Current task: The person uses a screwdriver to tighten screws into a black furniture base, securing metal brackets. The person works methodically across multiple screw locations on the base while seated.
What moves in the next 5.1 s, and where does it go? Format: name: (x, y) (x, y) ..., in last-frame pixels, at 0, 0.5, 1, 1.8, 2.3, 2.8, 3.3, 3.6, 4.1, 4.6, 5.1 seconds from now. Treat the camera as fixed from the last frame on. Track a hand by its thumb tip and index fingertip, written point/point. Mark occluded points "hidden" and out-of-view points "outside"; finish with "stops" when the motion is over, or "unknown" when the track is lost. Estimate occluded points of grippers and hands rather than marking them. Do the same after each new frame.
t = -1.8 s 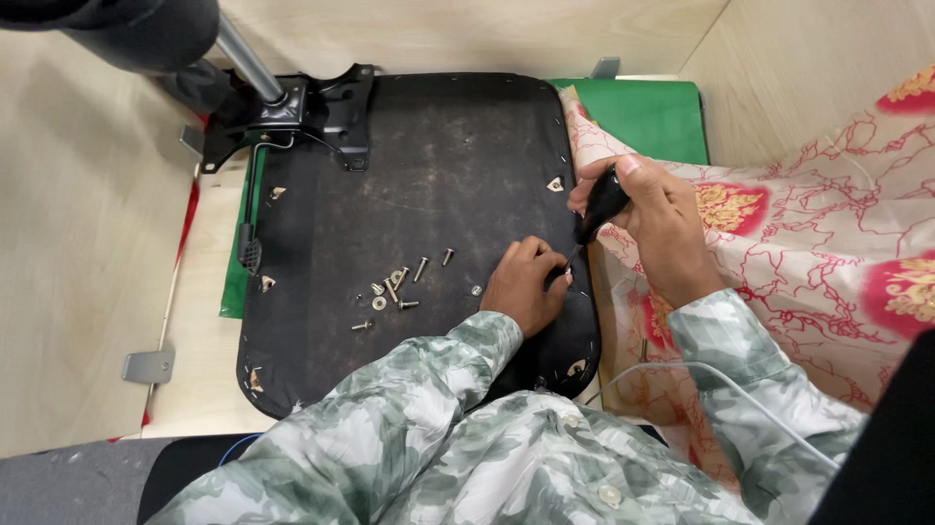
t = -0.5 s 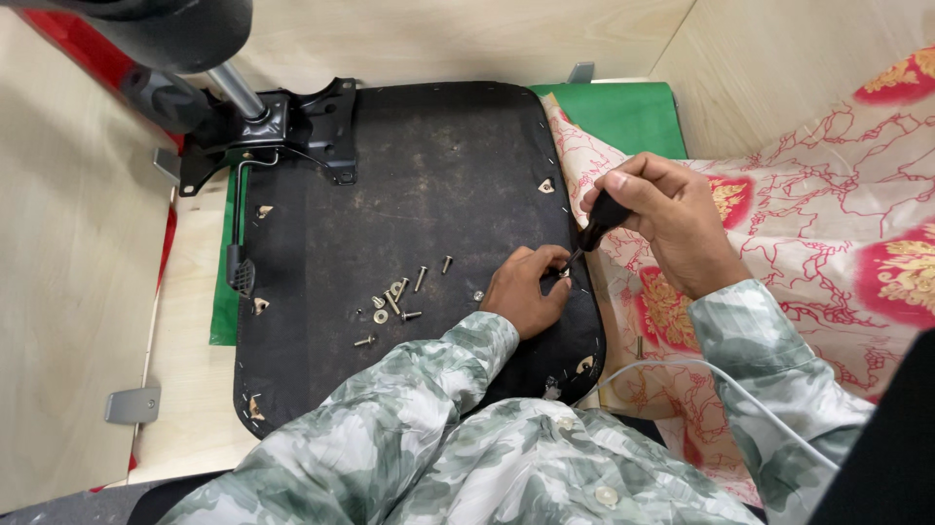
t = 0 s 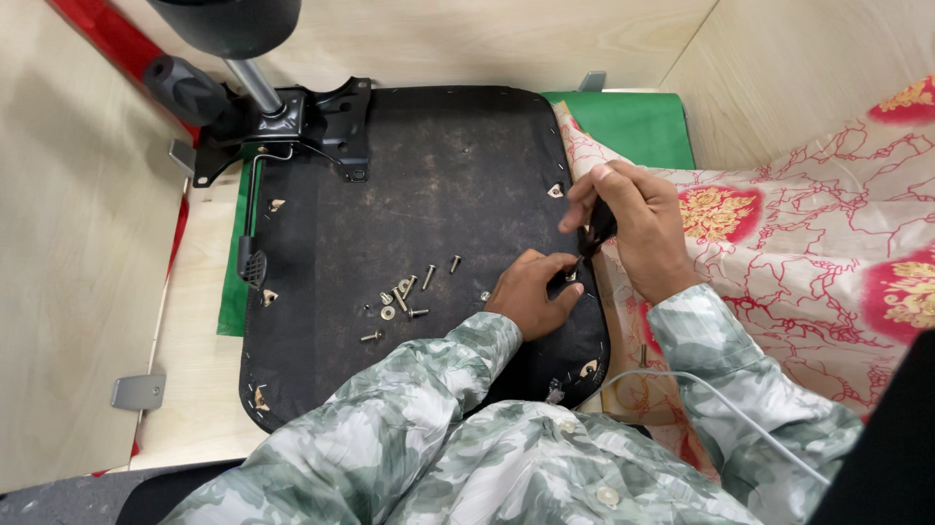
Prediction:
black-handled screwdriver: (593, 239) (589, 232) (597, 238) (597, 233) (600, 237) (594, 236) (600, 251) (619, 248) (605, 248) (622, 251) (599, 246)
silver screw: (570, 276) (567, 275) (567, 278) (568, 278) (568, 279) (570, 281) (574, 286) stops
left hand: (578, 289)/(573, 258) (569, 287)/(568, 252) (571, 293)/(571, 257) (572, 292)/(571, 262) (573, 292)/(573, 263) (567, 291)/(570, 263) (572, 296)/(572, 264) (574, 300)/(567, 256) (557, 296)/(564, 265) stops
right hand: (606, 173)/(580, 202) (618, 176)/(595, 191) (614, 176)/(595, 180) (613, 180)/(621, 189) (614, 154)/(601, 184) (614, 172)/(580, 193) (586, 206)/(602, 217) (626, 174)/(615, 212) (642, 196)/(606, 214) (638, 202)/(621, 207) (615, 182)/(579, 209)

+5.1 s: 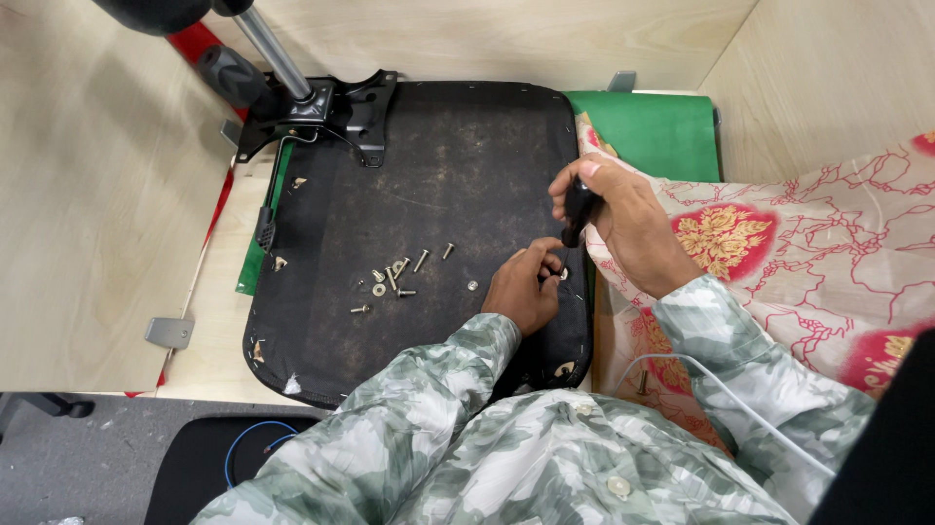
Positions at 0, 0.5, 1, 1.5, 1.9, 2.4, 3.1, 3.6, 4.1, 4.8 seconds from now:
black-handled screwdriver: (576, 223) (588, 231) (582, 226) (589, 229) (598, 228) (594, 209) stops
left hand: (554, 281)/(559, 244) (557, 283)/(560, 252) (556, 273)/(561, 247) (552, 269)/(562, 234) (573, 269)/(571, 235) (562, 270)/(571, 233) (572, 262)/(572, 232) (559, 268)/(586, 231) (565, 269)/(576, 240) (562, 267)/(579, 242)
right hand: (591, 161)/(560, 187) (586, 180)/(606, 191) (599, 151)/(584, 184) (594, 181)/(595, 197) (608, 175)/(595, 187) (627, 146)/(588, 170) (627, 142)/(601, 175) (608, 174)/(617, 183) (624, 139)/(588, 177) (610, 154)/(596, 157)

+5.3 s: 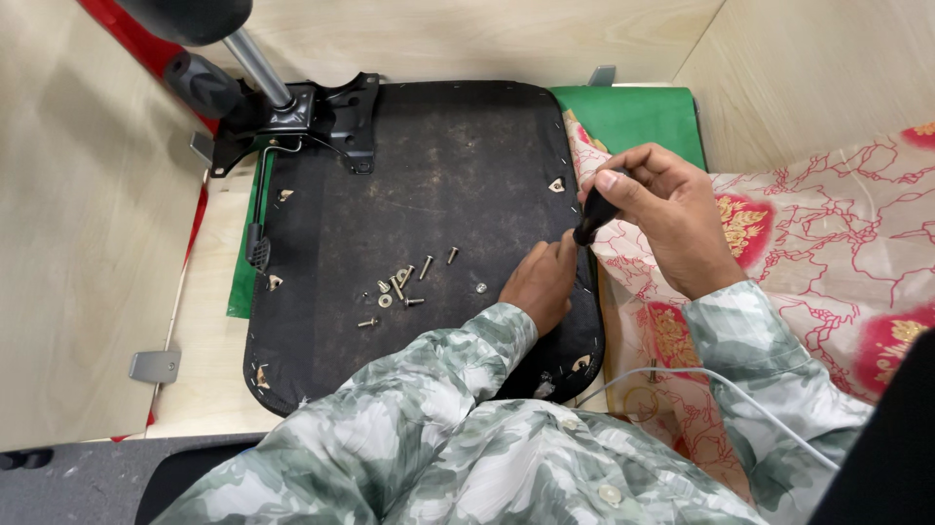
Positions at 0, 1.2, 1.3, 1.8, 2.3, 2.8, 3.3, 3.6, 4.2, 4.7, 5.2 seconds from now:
black-handled screwdriver: (590, 223) (598, 238) (600, 238) (600, 244) (603, 236) (604, 249) (602, 234) (601, 232) (600, 215) (607, 224) (604, 211)
left hand: (562, 290)/(574, 237) (565, 294)/(567, 259) (562, 295)/(567, 262) (548, 280)/(561, 259) (563, 290)/(568, 256) (555, 290)/(565, 261) (560, 299)/(564, 241) (549, 284)/(569, 235) (558, 275)/(567, 247) (560, 273)/(578, 246) (567, 283)/(580, 231)
right hand: (610, 179)/(606, 176) (599, 185)/(582, 211) (600, 184)/(583, 212) (612, 180)/(585, 205) (630, 176)/(596, 197) (611, 197)/(615, 209) (634, 161)/(595, 193) (614, 171)/(605, 184) (634, 154)/(602, 168) (625, 154)/(606, 172) (649, 147)/(600, 156)

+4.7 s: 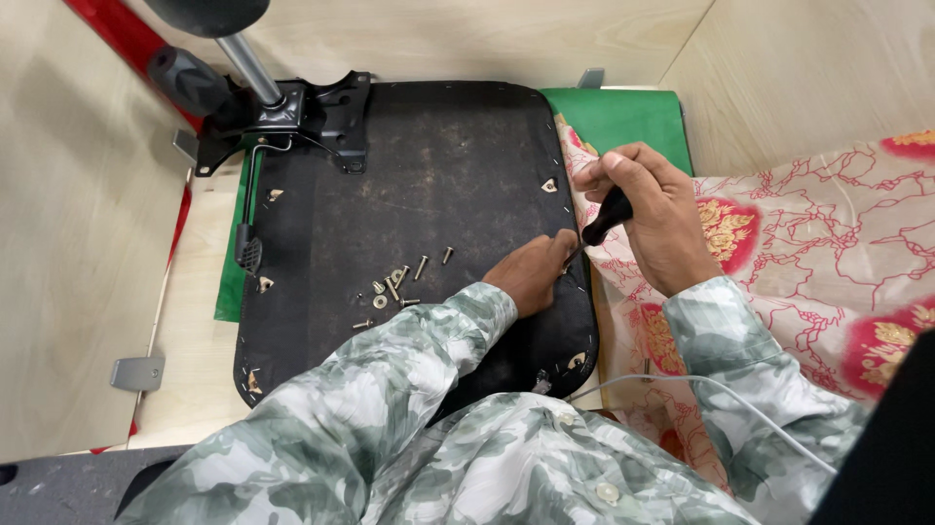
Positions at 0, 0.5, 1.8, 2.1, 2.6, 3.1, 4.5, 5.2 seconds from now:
black-handled screwdriver: (600, 225) (597, 212) (584, 231) (580, 232) (596, 239) (572, 238) (594, 224) (574, 238)
left hand: (551, 273)/(570, 246) (558, 283)/(572, 231) (556, 274)/(559, 242) (555, 290)/(555, 244) (538, 298)/(557, 245) (547, 277)/(541, 251) (560, 286)/(550, 253) (544, 289)/(552, 255)
right hand: (618, 155)/(599, 173) (642, 149)/(593, 157) (593, 186)/(587, 193) (581, 186)/(577, 201) (601, 188)/(594, 202) (589, 184)/(556, 202) (618, 162)/(576, 168) (579, 195)/(572, 204)

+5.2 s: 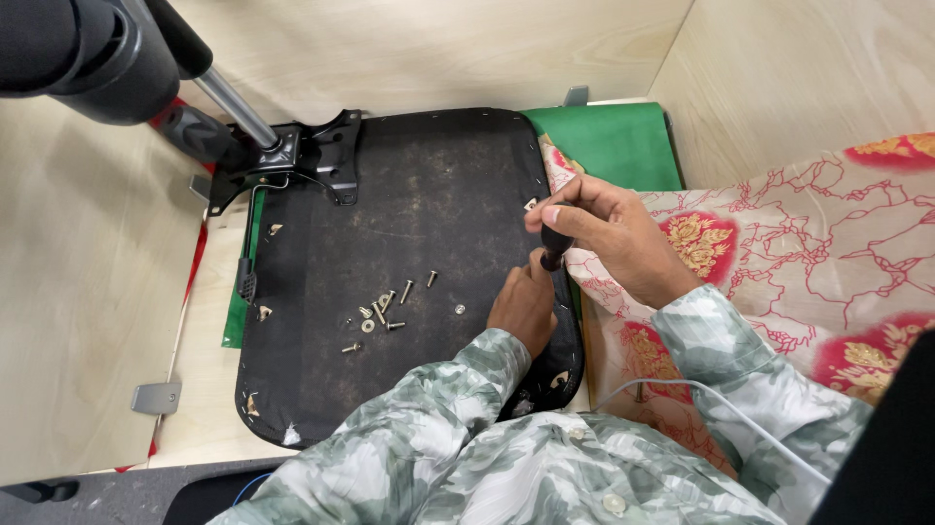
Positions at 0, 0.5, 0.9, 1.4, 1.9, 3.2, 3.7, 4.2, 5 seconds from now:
black-handled screwdriver: (554, 249) (559, 249) (556, 243) (553, 251) (566, 242) (537, 289) (546, 284) (590, 156) (583, 131)
silver screw: (431, 279) (431, 279) (431, 279) (431, 279) (431, 279) (440, 264) (514, 232) (553, 187) (554, 192)
left hand: (540, 298)/(545, 265) (538, 285)/(538, 254) (534, 305)/(541, 260) (533, 278)/(532, 264) (534, 308)/(546, 270) (444, 269)/(440, 267) (517, 242)/(521, 232) (543, 194)/(541, 184) (557, 201)/(549, 195)
right hand: (554, 209)/(550, 217) (557, 199)/(540, 226) (572, 194)/(538, 216) (555, 216)/(538, 218) (579, 177)/(557, 204) (536, 242)/(538, 240) (541, 233)/(541, 238) (590, 129)/(602, 116) (580, 103)/(596, 79)

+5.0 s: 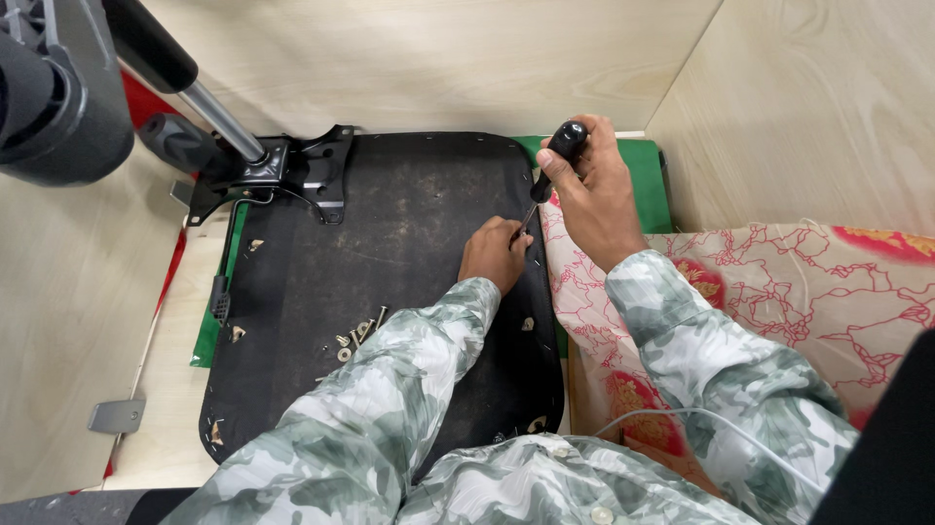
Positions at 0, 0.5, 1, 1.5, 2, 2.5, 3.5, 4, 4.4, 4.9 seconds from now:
black-handled screwdriver: (546, 179) (544, 178) (544, 178) (539, 186) (531, 182) (531, 181) (536, 180) (530, 174) (533, 178) (521, 177)
right hand: (544, 152)/(562, 130) (539, 156)/(556, 132) (577, 127)/(550, 143) (536, 139)/(545, 150) (530, 124)/(524, 142) (519, 129)/(519, 165) (521, 121)/(520, 152) (536, 114)/(524, 132) (520, 120)/(513, 140) (518, 115)/(499, 144)

